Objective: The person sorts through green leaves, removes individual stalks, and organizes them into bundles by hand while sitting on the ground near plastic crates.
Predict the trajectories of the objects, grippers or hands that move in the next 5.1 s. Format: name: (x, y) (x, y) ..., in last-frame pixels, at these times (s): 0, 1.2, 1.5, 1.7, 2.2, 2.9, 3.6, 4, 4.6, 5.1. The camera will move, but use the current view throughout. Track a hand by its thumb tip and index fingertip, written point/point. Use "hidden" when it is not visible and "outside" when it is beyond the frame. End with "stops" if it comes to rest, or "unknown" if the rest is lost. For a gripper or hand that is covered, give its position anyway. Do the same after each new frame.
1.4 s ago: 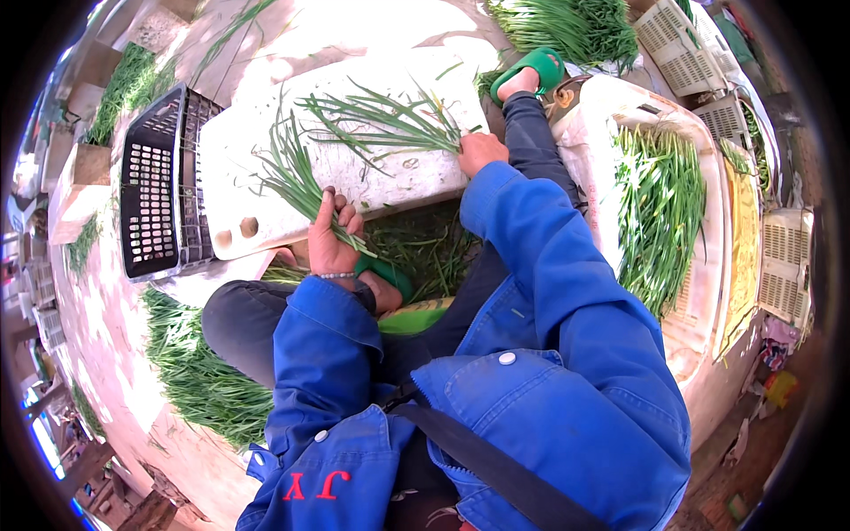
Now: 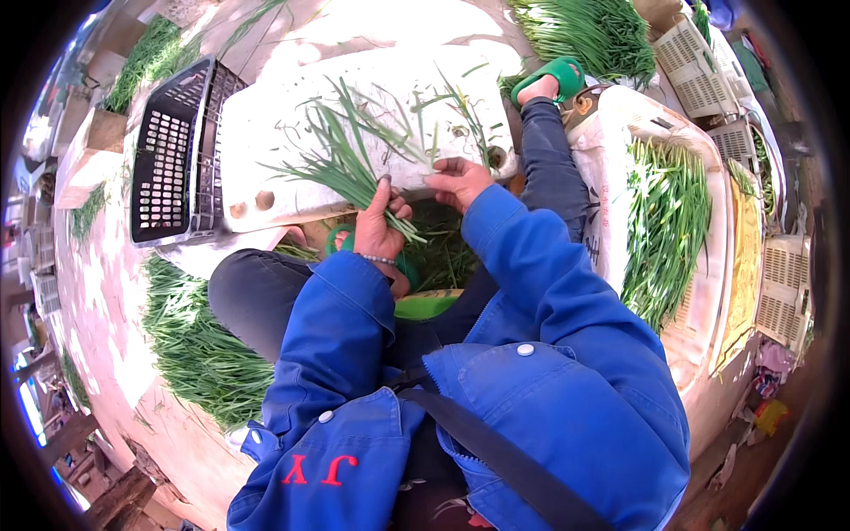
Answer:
small bunch of green chives: (349, 177) (392, 168) (384, 132) (428, 124) (420, 119) (290, 156) (353, 142) (429, 172) (416, 148) (425, 164)
left hand: (382, 180)/(387, 182) (421, 228)/(426, 206) (430, 182)/(429, 161) (450, 166)/(447, 146) (444, 143)/(449, 130) (319, 143)/(315, 131) (393, 177)/(403, 162) (436, 209)/(439, 216) (389, 189)/(385, 191) (402, 199)/(396, 206)
right hand: (428, 178)/(436, 169) (394, 214)/(381, 194) (405, 191)/(392, 156) (416, 166)/(412, 136) (412, 127)/(408, 127) (455, 200)/(446, 218) (414, 243)/(399, 214) (436, 182)/(429, 164) (552, 145)/(556, 125) (499, 129)/(498, 111)

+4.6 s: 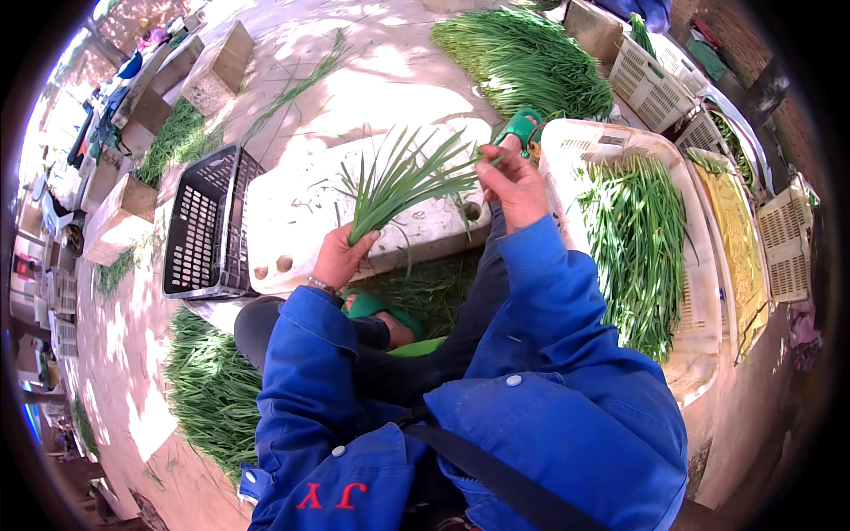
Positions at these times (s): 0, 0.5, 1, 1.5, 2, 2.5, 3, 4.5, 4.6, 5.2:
small bunch of green chives: (388, 196) (394, 206) (393, 209) (389, 210) (382, 206) (364, 200) (369, 208) (348, 187) (347, 188) (284, 222)
left hand: (376, 234)/(374, 238) (387, 242)/(384, 250) (390, 243)/(389, 249) (383, 232)/(384, 252) (374, 232)/(375, 253) (359, 228)/(375, 235) (364, 234)/(378, 246) (349, 229)/(348, 221) (353, 230)/(352, 221) (242, 239)/(244, 199)
right hand: (479, 169)/(484, 156) (430, 163)/(429, 152) (420, 176)/(424, 168) (422, 174)/(425, 162) (443, 148)/(440, 143) (450, 155)/(452, 150) (423, 172)/(423, 170) (397, 135)/(393, 124) (390, 144)/(391, 131) (446, 221)/(446, 226)

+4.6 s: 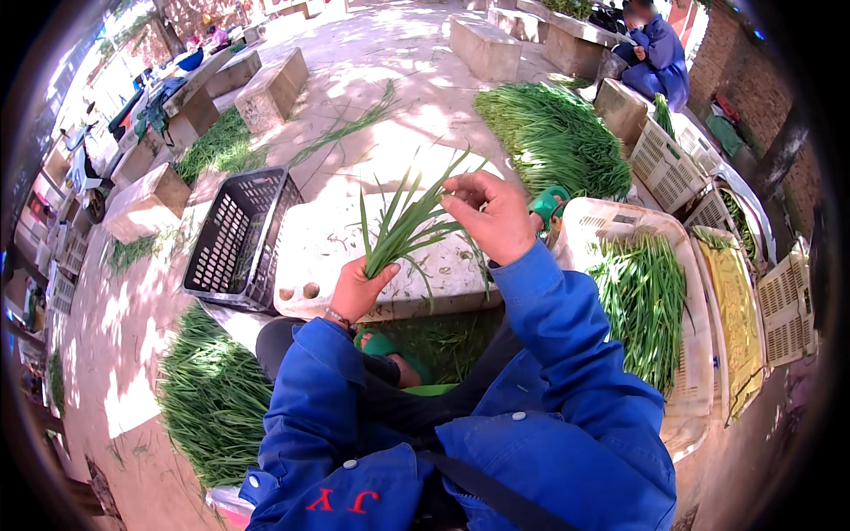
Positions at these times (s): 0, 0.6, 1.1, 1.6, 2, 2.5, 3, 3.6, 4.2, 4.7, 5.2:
small bunch of green chives: (401, 231) (338, 248) (305, 270) (293, 269) (148, 344) (249, 451) (267, 448) hidden hidden hidden hidden
left hand: (395, 269)/(394, 261) (294, 253)/(307, 218) (260, 268)/(273, 238) (248, 279)/(253, 249) (188, 367)/(181, 364) (273, 449)/(272, 450) (297, 444)/(299, 453) (295, 435)/(267, 453) (287, 429)/(270, 447) (246, 392)/(225, 394) (414, 278)/(413, 267)
right hand: (449, 200)/(450, 190) (477, 276)/(477, 280) (471, 281)/(470, 275) (466, 296)/(461, 288) (460, 312)/(465, 309) (466, 313)/(467, 311) (472, 318)/(469, 314) (503, 208)/(512, 210) (547, 190)/(542, 184) (532, 218)/(534, 212) (526, 301)/(527, 298)

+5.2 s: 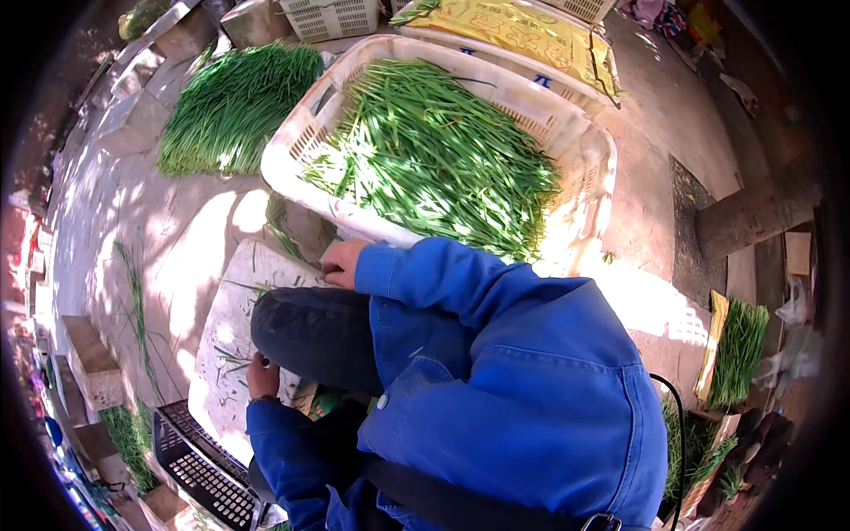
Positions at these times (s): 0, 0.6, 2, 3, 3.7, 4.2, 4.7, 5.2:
large bundle of green chives: hidden (393, 120) (405, 111) (463, 95) (468, 106) (457, 83) (177, 129) (149, 331)
left hand: (273, 360)/(263, 354) (305, 364)/(296, 361) (368, 115)/(357, 130) (479, 119)/(423, 93) (471, 129)/(435, 79) (487, 104)/(431, 67) (141, 136)/(114, 132) (166, 349)/(142, 339)
right hand: (326, 283)/(326, 275) (351, 105)/(374, 59) (414, 61)/(416, 44) (449, 53)/(441, 42) (452, 79)/(448, 56) (436, 62)/(435, 42) unknown

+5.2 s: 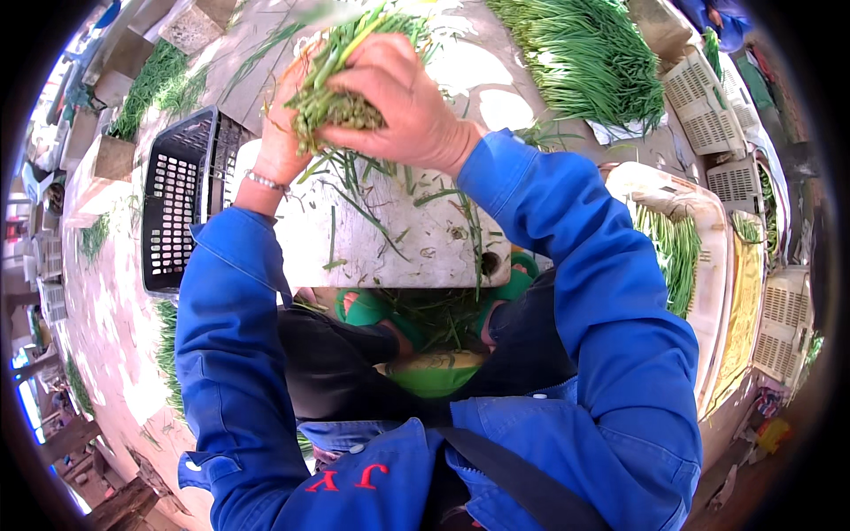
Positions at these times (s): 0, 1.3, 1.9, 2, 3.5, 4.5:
large bundle of green chives: (352, 80) (382, 204) (386, 186) (400, 181) (619, 319) (619, 319)
handful of green chives: hidden hidden hidden hidden (600, 346) (626, 386)
left hand: (345, 121)/(335, 73) (313, 260)/(298, 248) (341, 217)/(337, 224) (359, 210)/(350, 215) (319, 223)/(315, 213) (608, 412)/(596, 421)
right hand: (331, 135)/(338, 89) (496, 207)/(514, 198) (443, 197)/(467, 201) (414, 209)/(444, 198) (575, 394)/(594, 384) (636, 409)/(629, 396)

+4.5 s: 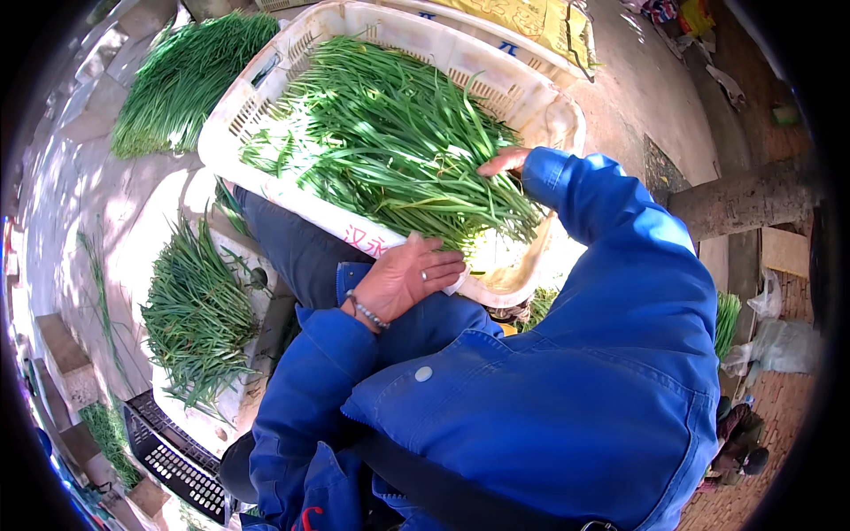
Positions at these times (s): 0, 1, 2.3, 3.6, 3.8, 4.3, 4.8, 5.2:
handful of green chives: (445, 179) (166, 265) (153, 361) (157, 364) (158, 366) (159, 357) (159, 368) (160, 365)
left hand: (407, 233)/(444, 241) (139, 220)/(152, 198) (134, 348)/(135, 323) (137, 363)/(137, 337) (137, 366)/(137, 339) (140, 368)/(141, 341) (146, 353)/(154, 338) (145, 377)/(146, 346)
right hand: (480, 174)/(470, 176) (465, 210)/(469, 187) unknown

